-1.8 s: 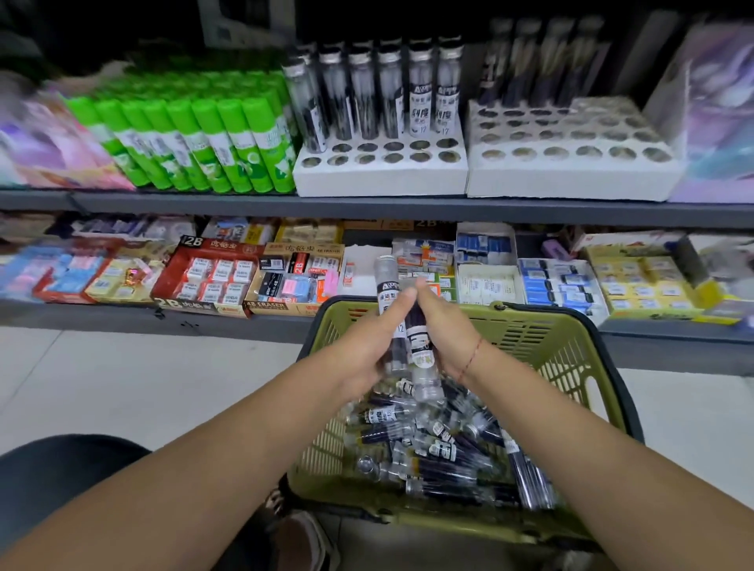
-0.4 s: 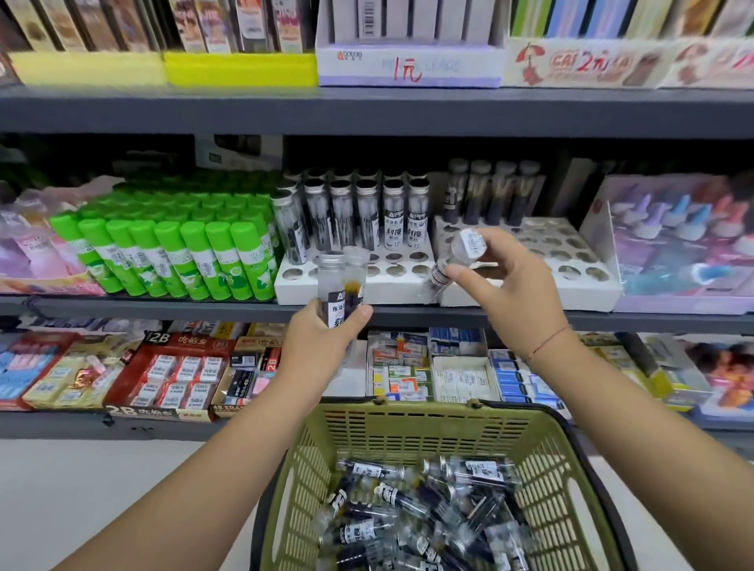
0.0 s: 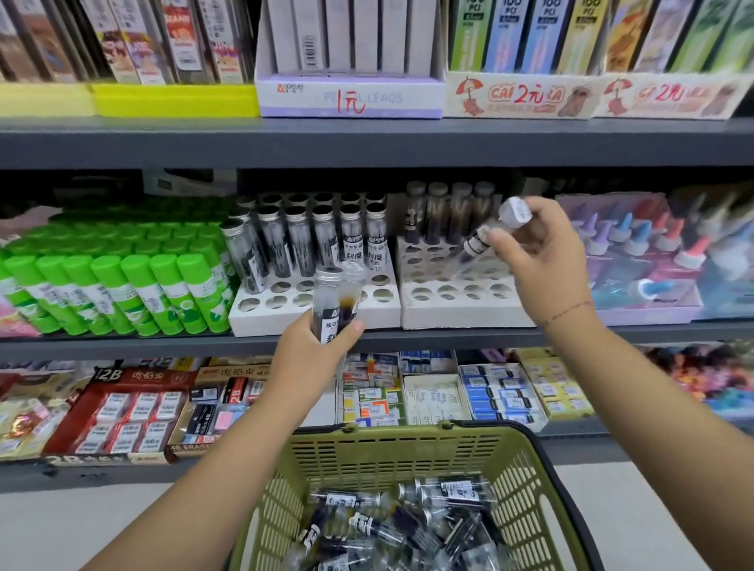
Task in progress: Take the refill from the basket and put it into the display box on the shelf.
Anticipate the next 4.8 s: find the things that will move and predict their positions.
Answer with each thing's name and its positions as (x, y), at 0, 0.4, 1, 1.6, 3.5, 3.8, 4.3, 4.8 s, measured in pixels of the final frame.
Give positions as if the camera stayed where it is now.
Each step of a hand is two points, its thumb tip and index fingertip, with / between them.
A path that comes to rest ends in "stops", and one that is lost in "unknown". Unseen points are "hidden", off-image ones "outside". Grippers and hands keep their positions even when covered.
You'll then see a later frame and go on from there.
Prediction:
clear refill tube with frosted cap: (491, 232) (514, 209) (506, 213) stops
clear refill tube with frosted cap: (349, 299) (362, 304) (366, 309) (368, 310) (535, 203) (534, 207) (526, 215) (525, 213)
clear refill tube with silver cap: (326, 311) (341, 313) (343, 317) (344, 317) (439, 313) (436, 315) (433, 312) (406, 308)
left hand: (361, 318)/(351, 322) (372, 323)/(359, 319) (376, 330)/(365, 326) (377, 330)/(369, 328) (462, 328)/(436, 284) (459, 328)/(435, 286) (457, 328)/(433, 293) (438, 325)/(427, 300)
right hand: (488, 230)/(504, 214) (522, 188)/(524, 180) (506, 198)/(517, 175) (504, 194)/(511, 177) (529, 179)/(535, 176) (544, 175)/(546, 170) (535, 202)/(537, 184) (424, 277)/(411, 253)

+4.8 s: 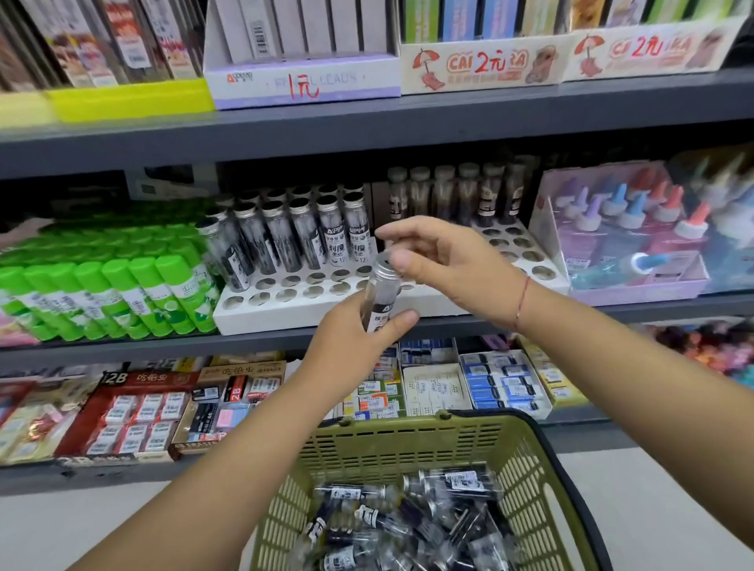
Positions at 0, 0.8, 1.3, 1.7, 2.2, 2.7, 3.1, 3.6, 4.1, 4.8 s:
clear refill tube with silver cap: (381, 297) (262, 243) (256, 250) stops
left hand: (413, 312)/(403, 288) (279, 328)/(248, 291) (278, 338)/(247, 295) (276, 341)/(247, 298) (265, 350)/(237, 306) (261, 502)/(226, 479) (260, 497)/(233, 482) (261, 496)/(240, 483) (262, 496)/(245, 484) (310, 433)/(334, 427)
right hand: (388, 263)/(378, 240) (244, 227)/(252, 195) (244, 232)/(236, 211) (245, 222)/(234, 202) (239, 243)/(235, 208) (431, 552)/(430, 476) (461, 544)/(449, 460) (452, 558)/(451, 485) (450, 567)/(435, 500) (312, 463)/(319, 441)

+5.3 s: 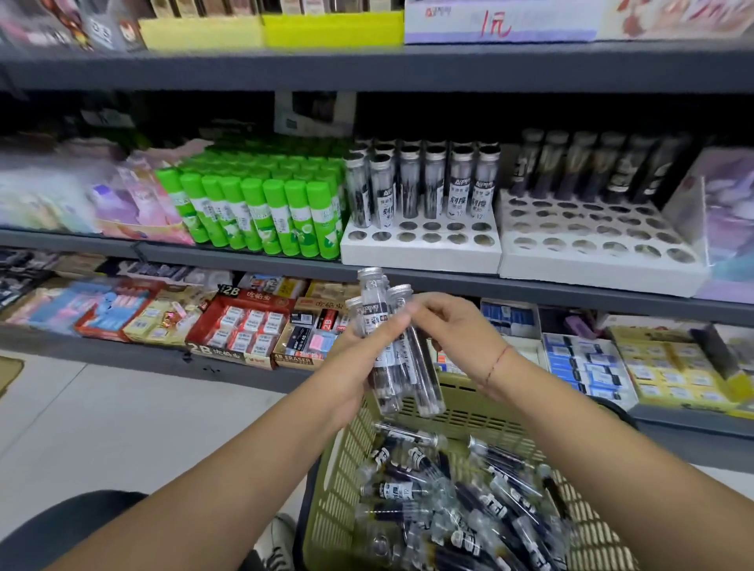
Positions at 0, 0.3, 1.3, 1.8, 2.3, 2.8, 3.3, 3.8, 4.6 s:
clear refill tube with silver cap: (416, 351) (422, 271) (408, 194) stops
clear refill tube with silver cap: (390, 341) (376, 298) (380, 292) (389, 284) (441, 204) (439, 190) stops
clear refill tube with silver cap: (379, 324) (364, 287) (369, 279) (379, 291) (382, 288) (386, 289) (389, 289) (424, 253) (461, 196)
clear refill tube with silver cap: (370, 353) (355, 315) (357, 302) (364, 296) (361, 313) (363, 315) (366, 313) (377, 274) (381, 278)
left hand: (410, 313)/(377, 308) (398, 283)/(377, 279) (398, 267)/(381, 267) (409, 277)/(382, 267) (381, 264)/(386, 270) (388, 268)/(386, 266) (390, 273)/(390, 267) (406, 267)/(399, 246) (405, 271)/(387, 235)
right hand: (406, 307)/(394, 317) (412, 233)/(423, 222) (405, 178)/(411, 143) (370, 249)/(384, 230) (444, 170)/(463, 144) (432, 172)/(440, 145) (428, 178)/(440, 155) (425, 217)/(423, 195) (461, 176)/(456, 155)

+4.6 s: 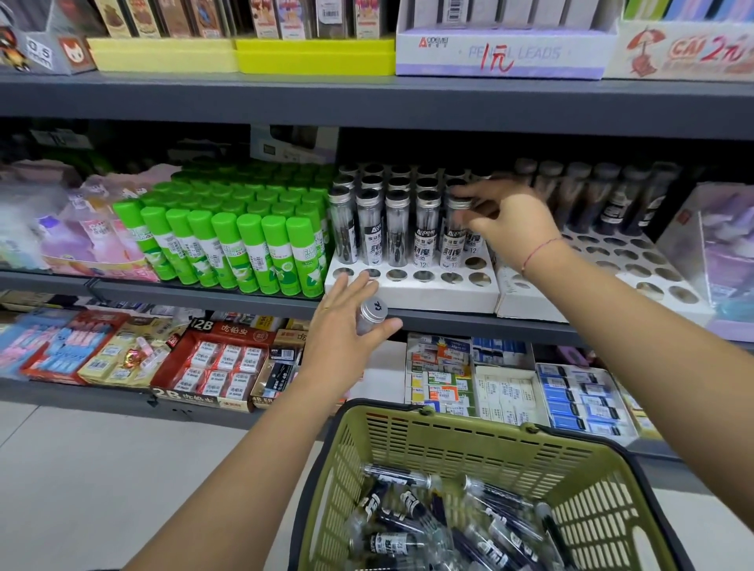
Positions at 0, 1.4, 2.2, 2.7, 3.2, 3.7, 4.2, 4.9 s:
clear refill tube with silver cap: (370, 317) (492, 227) (481, 231) stops
clear refill tube with frosted cap: hidden hidden hidden hidden hidden hidden (413, 533) (425, 478)
clear refill tube with frosted cap: hidden hidden hidden hidden hidden hidden (394, 525) (402, 478)
left hand: (398, 316)/(376, 273) (412, 325)/(385, 276) (407, 344)/(382, 293) (339, 472)/(312, 446) (338, 467)/(319, 449) (339, 465)/(322, 453) (337, 465)/(323, 456) (415, 452)/(419, 446)
right hand: (455, 212)/(449, 189) (500, 183)/(510, 159) (497, 231)/(503, 220) (416, 507)/(445, 504) (406, 514)/(448, 488) (389, 546)/(416, 500) (389, 540)/(411, 496) (403, 474)/(400, 451)

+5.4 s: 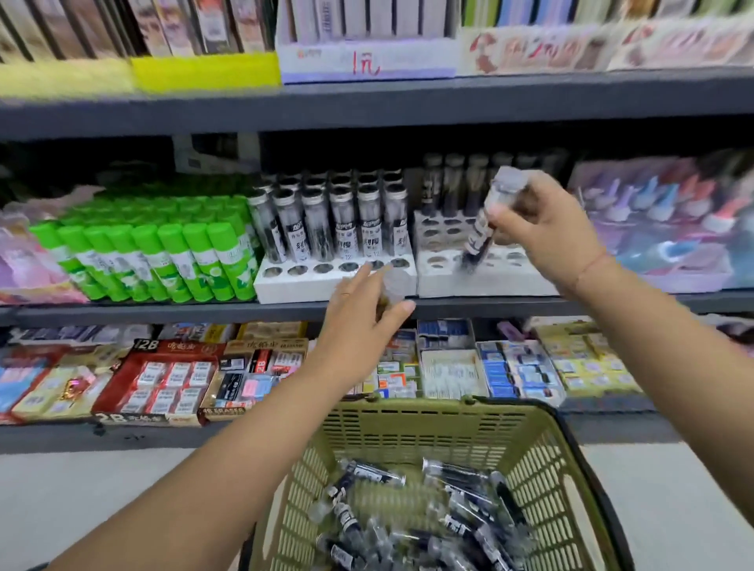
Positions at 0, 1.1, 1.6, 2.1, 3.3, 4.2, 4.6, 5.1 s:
clear refill tube with frosted cap: (489, 220) (433, 188) (432, 198) stops
clear refill tube with frosted cap: (394, 290) (431, 294) (428, 291) (428, 285) (457, 195) stops
left hand: (410, 300)/(390, 275) (450, 296)/(447, 261) (447, 294)/(444, 262) (453, 289)/(448, 275) (459, 308)/(448, 264) (295, 444)/(270, 428) (287, 460)/(278, 458) (284, 457)/(280, 464)
right hand: (482, 207)/(492, 196) (427, 172)/(434, 142) (428, 195)/(438, 167) (429, 284)/(430, 271) (458, 174)/(459, 160) (368, 458)/(374, 438) (327, 537)/(359, 497) (335, 560)/(349, 503)

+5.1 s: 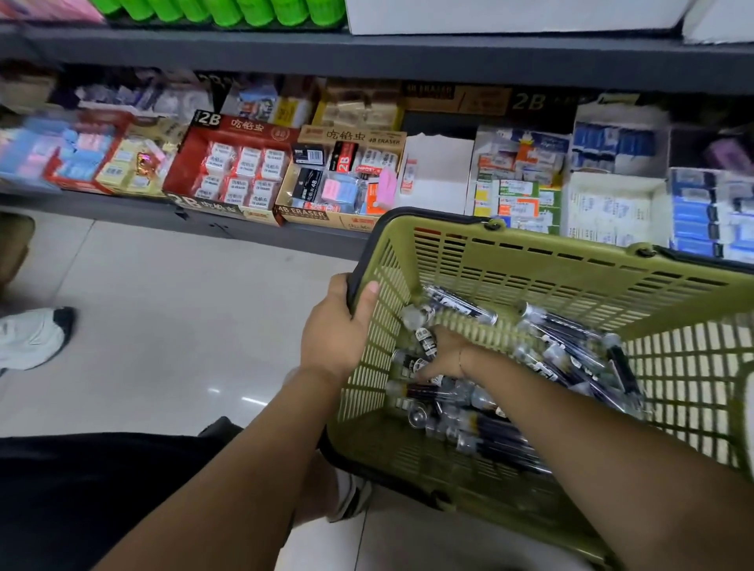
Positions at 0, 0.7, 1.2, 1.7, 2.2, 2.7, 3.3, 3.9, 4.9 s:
clear refill tube with frosted cap: hidden hidden (468, 319) (460, 326) (516, 287) hidden outside outside outside
clear refill tube with frosted cap: (425, 341) (476, 295) (427, 299) (427, 322) (464, 272) outside outside outside outside
clear refill tube with silver cap: hidden (446, 315) (402, 307) (405, 333) (426, 272) outside outside outside outside
left hand: (372, 280)/(365, 285) (476, 285)/(442, 266) (422, 286)/(426, 284) (435, 309)/(438, 311) (479, 250)/(476, 249) outside outside outside outside
right hand: (412, 377)/(429, 330) (448, 327)/(438, 292) (477, 325)/(492, 302) (463, 351)/(489, 320) (508, 289)/(514, 258) unknown

